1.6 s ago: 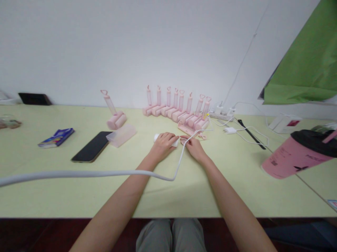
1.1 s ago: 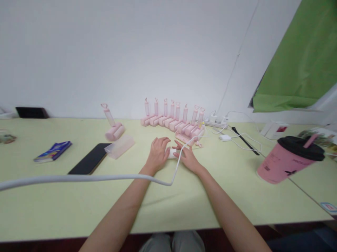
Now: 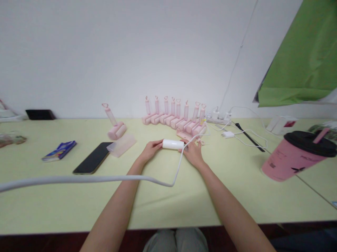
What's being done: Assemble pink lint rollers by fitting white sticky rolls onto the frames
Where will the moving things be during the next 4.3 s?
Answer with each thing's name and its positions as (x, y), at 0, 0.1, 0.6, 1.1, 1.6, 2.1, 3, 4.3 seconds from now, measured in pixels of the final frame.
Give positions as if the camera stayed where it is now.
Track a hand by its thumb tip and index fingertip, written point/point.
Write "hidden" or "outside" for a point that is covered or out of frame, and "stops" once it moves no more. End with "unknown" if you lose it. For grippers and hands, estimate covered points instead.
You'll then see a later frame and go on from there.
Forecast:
round pink end cap: hidden hidden (161, 141) (153, 143) stops
round pink end cap: hidden hidden hidden (181, 150) (189, 147) (189, 147) (186, 145) hidden
left hand: (164, 144)/(166, 140) (164, 144)/(166, 140) (164, 145)/(163, 139) (154, 143)/(153, 138) (146, 138)/(147, 134) (147, 139)/(148, 136) (172, 151)/(174, 137) (175, 147)/(175, 134)
right hand: (182, 149)/(181, 142) (182, 148)/(181, 142) (182, 149)/(182, 142) (181, 148)/(182, 138) (207, 140)/(201, 137) (203, 141)/(198, 139) (183, 146)/(184, 142) (174, 147)/(175, 134)

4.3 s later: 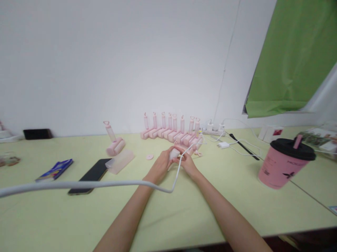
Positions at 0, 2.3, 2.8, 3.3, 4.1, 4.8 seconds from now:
white sticky roll: (174, 155) (178, 156) (168, 150) (160, 149) (167, 153) (174, 151)
pink roller frame: (186, 148) (186, 148) (186, 148) (184, 151) (180, 156) (174, 160)
round pink end cap: (150, 157) hidden (157, 151) (149, 151) (156, 152) hidden
left hand: (174, 160)/(173, 147) (178, 163)/(181, 154) (164, 154)/(157, 148) (155, 150)/(150, 150) (161, 153)/(157, 150) (168, 156)/(160, 145)
right hand: (173, 160)/(174, 148) (177, 157)/(176, 160) (181, 156)/(179, 152) unknown

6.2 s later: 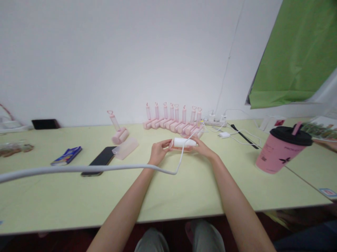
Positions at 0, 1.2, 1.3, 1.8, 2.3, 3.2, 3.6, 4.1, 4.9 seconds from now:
white sticky roll: (184, 142) (175, 143) (176, 144) (176, 147) (176, 149) (180, 149) stops
pink roller frame: (183, 149) (178, 151) (178, 153) (177, 157) (175, 163) (178, 163) (179, 162) (178, 163) (181, 166)
left hand: (174, 150)/(173, 140) (171, 150)/(171, 142) (173, 151)/(171, 145) (180, 155)/(177, 140) (181, 159)/(176, 145) (185, 157)/(179, 146) (186, 157)/(180, 146) (184, 157)/(178, 144) (185, 158)/(178, 148)
right hand: (188, 147)/(185, 139) (185, 145)/(183, 141) (185, 144)/(183, 142) (183, 142)/(179, 141) (181, 143)/(178, 143) (184, 143)/(180, 143) (183, 142)/(180, 142) stops

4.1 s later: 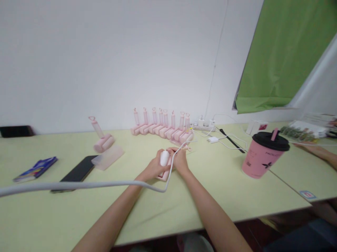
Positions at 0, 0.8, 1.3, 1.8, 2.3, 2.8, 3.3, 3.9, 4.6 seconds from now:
white sticky roll: (164, 158) (166, 159) (168, 159) (167, 159) (147, 148) (142, 156) (139, 159) stops
pink roller frame: (164, 174) (167, 177) (170, 176) (171, 174) (152, 147) (140, 161) (138, 164) stops
pink heart-loop roller handle: (187, 149) (187, 149) (187, 149) (187, 149) (186, 149) (185, 149) (177, 150) (166, 155) (167, 158)
left hand: (171, 166)/(166, 153) (173, 168)/(166, 157) (174, 168)/(167, 157) (174, 166)/(162, 151) (155, 151)/(143, 140) (151, 156)/(147, 147) (158, 159)/(161, 152) (164, 159)/(165, 149) (166, 161)/(166, 156)
right hand: (169, 150)/(166, 150) (169, 151)/(166, 153) (171, 152)/(168, 152) (171, 148)/(166, 151) (184, 149)/(184, 143) (185, 151)/(185, 146) (177, 154)/(177, 147) (162, 157)/(161, 154) (172, 158)/(170, 159)

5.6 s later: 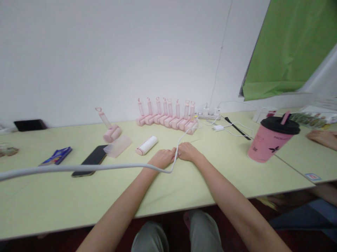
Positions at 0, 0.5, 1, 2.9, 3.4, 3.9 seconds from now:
white sticky roll: (147, 145) (147, 145) (147, 145) (152, 139) stops
pink roller frame: (147, 149) (147, 149) (147, 149) (157, 141) stops
pink heart-loop roller handle: (176, 153) (175, 151) (173, 147) (170, 141) (170, 139) (172, 141)
left hand: (178, 156)/(174, 154) (175, 155)/(174, 152) (167, 151)/(165, 152) (154, 135)/(156, 139) unknown
right hand: (179, 152)/(179, 152) (176, 150)/(178, 152) (181, 144)/(182, 146) (173, 142)/(174, 140) (174, 142)/(174, 140) (175, 144)/(176, 141)

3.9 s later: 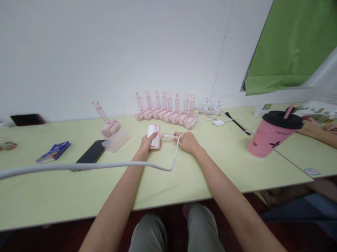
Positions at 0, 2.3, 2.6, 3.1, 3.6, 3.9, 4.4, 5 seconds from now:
white sticky roll: (152, 135) (156, 136) (158, 138) (158, 139) (159, 138) (160, 137) (159, 136) (159, 130)
pink roller frame: (157, 137) (163, 138) (163, 140) (164, 141) (165, 142) (165, 141) (165, 139) (164, 132)
pink heart-loop roller handle: (171, 137) (174, 139) (175, 142) (174, 144) (175, 145) (175, 144) (174, 143) (180, 132)
left hand: (158, 133)/(158, 135) (163, 135)/(161, 136) (165, 136)/(161, 136) (166, 137)/(161, 138) (165, 138)/(161, 138) (166, 137)/(162, 136) (166, 137)/(162, 135) (163, 128)/(165, 132)
right hand: (174, 139)/(175, 137) (174, 143)/(179, 140) (173, 144)/(179, 141) (172, 146)/(179, 144) (171, 146)/(179, 147) (171, 145)/(178, 149) (170, 145)/(178, 148) (178, 133)/(182, 133)

